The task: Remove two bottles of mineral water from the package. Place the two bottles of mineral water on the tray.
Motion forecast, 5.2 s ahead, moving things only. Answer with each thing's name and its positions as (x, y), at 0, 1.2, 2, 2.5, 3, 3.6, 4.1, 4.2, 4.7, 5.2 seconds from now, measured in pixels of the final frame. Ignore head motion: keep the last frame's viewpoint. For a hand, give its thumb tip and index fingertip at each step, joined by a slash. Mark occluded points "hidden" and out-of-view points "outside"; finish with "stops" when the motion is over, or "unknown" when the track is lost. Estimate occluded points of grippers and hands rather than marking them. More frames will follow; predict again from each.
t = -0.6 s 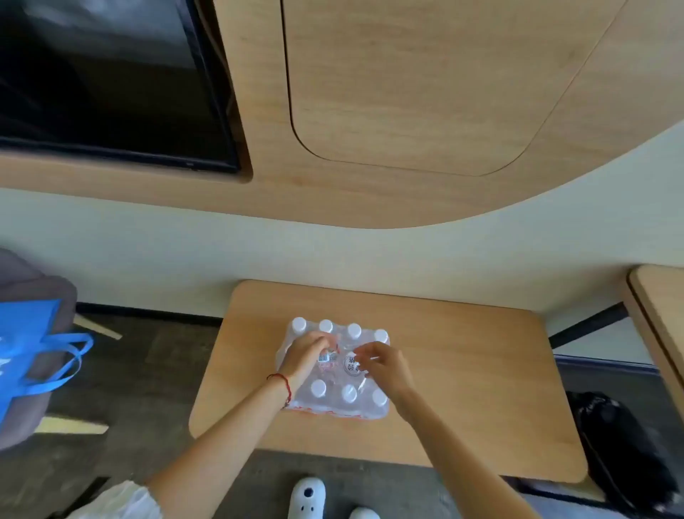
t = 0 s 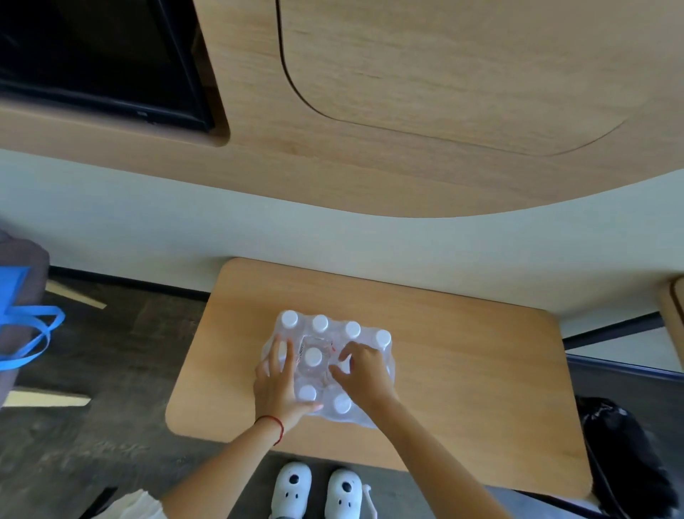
clear water bottle with white cap: (345, 368) (346, 370) (291, 356) (274, 344) (281, 345) (452, 371) outside outside outside outside
clear water bottle with white cap: (313, 362) (313, 362) (314, 362) (315, 363) (332, 356) (605, 442) outside outside hidden hidden
left hand: (324, 399)/(292, 334) (323, 398)/(294, 335) (314, 393)/(314, 345) (303, 367)/(302, 328) (311, 366)/(307, 326) (506, 403)/(482, 351) outside outside outside outside
right hand: (332, 364)/(340, 357) (339, 369)/(346, 351) (348, 312)/(338, 315) (307, 370)/(310, 347) (326, 344)/(337, 323) outside/(645, 342) unknown

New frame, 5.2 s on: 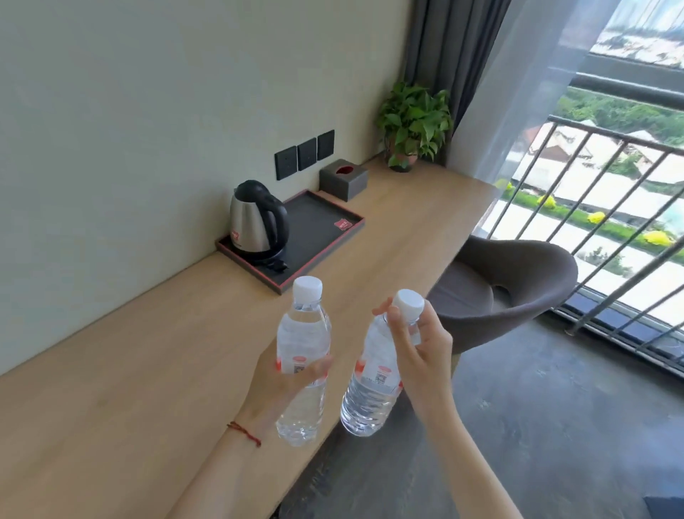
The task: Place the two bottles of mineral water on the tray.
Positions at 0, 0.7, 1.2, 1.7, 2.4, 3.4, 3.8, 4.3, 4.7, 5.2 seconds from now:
clear water bottle with white cap: (303, 364) (376, 240) (372, 235) (371, 235) (375, 226) (369, 224) (373, 220) (364, 206) (304, 172) (296, 176)
clear water bottle with white cap: (379, 366) (422, 220) (399, 217) (398, 211) (366, 193) (307, 173) (309, 171) stops
left hand: (337, 362)/(319, 341) (395, 238)/(380, 234) (388, 230)/(366, 227) (390, 233)/(364, 229) (377, 210)/(371, 222) (366, 207)/(364, 218) (373, 203)/(370, 213) (365, 193)/(356, 195) (300, 154)/(289, 158) (296, 159)/(282, 163)
right hand: (392, 306)/(383, 303) (419, 191)/(411, 196) (390, 206)/(384, 206) (391, 206)/(385, 203) (358, 173)/(359, 169) (302, 152)/(295, 150) stops

